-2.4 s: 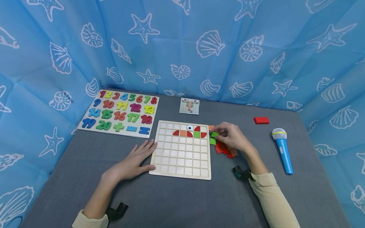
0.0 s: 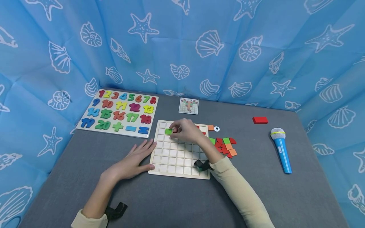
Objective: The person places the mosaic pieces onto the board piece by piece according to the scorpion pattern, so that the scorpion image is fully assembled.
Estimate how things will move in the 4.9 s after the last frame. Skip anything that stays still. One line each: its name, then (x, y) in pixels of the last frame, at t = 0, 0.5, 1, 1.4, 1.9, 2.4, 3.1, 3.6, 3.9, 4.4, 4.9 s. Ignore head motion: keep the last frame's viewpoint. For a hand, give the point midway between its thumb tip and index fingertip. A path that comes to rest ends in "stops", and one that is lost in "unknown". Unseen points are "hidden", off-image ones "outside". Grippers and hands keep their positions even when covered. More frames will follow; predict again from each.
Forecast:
red quarter-circle tile: (220, 141) (220, 140) (220, 140) (220, 140) (221, 141) (221, 142) (216, 135) (204, 133) (199, 131) (188, 129) (178, 124)
right hand: (173, 133) (195, 133) (219, 139) (224, 141) (224, 141) (225, 143) (219, 137) (208, 134) (201, 134) (191, 130) (180, 125)

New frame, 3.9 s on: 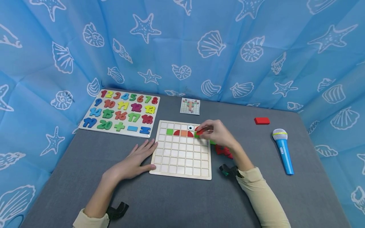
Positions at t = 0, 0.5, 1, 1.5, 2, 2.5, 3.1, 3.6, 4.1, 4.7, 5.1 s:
red quarter-circle tile: (200, 132) (189, 130) (180, 124) (172, 124) stops
red quarter-circle tile: (236, 142) (236, 142) (236, 142) (236, 142) (236, 142) (236, 142) (236, 142) (236, 141) (236, 141) (233, 136) (215, 136)
right hand: (203, 134) (192, 130) (181, 126) (176, 124) (174, 126) (175, 125) (196, 132) (229, 139) (238, 143) (234, 138) (216, 136)

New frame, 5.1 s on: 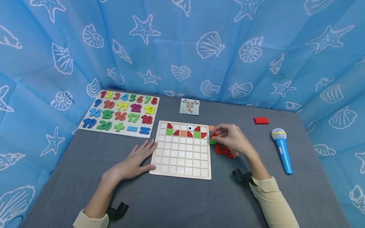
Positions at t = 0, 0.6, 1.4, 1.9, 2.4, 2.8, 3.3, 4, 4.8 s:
red quarter-circle tile: (214, 136) (190, 132) (171, 130) (163, 130) stops
right hand: (216, 136) (193, 134) (174, 130) (167, 129) (165, 128) (164, 131) (165, 132) (182, 132) (215, 141)

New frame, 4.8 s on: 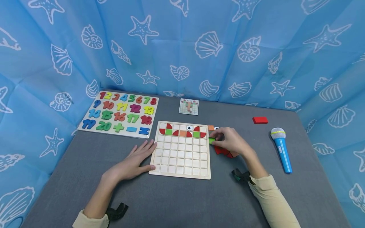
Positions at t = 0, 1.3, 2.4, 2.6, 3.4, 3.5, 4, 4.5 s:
green square tile: (212, 141) (199, 140) (177, 138) stops
right hand: (214, 141) (204, 141) (181, 140) (180, 140) (187, 142) (190, 142) (215, 142) (231, 141)

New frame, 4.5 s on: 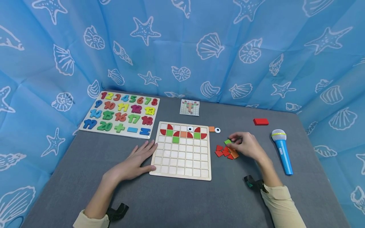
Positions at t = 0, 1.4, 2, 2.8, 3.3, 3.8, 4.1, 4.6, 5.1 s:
green square tile: (228, 142) (201, 141) (190, 141) stops
round white eye tile: (217, 130) (217, 130) (217, 130) (217, 130) (218, 130) (218, 130) (219, 130) (219, 131) (205, 133)
right hand: (232, 142) (205, 141) (195, 143) (198, 143) (213, 136) (221, 130) (222, 131) (222, 131) (209, 134)

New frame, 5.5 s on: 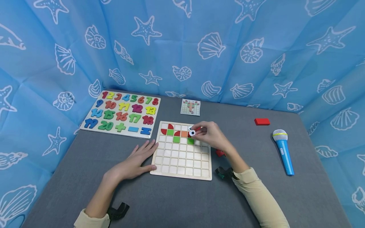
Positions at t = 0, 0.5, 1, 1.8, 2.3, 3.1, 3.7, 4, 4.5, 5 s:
round white eye tile: (192, 133) (182, 128) (178, 127) stops
right hand: (196, 134) (184, 129) (181, 128) (186, 127) (204, 132) (233, 147) (237, 154) (236, 156) (232, 154) (230, 154)

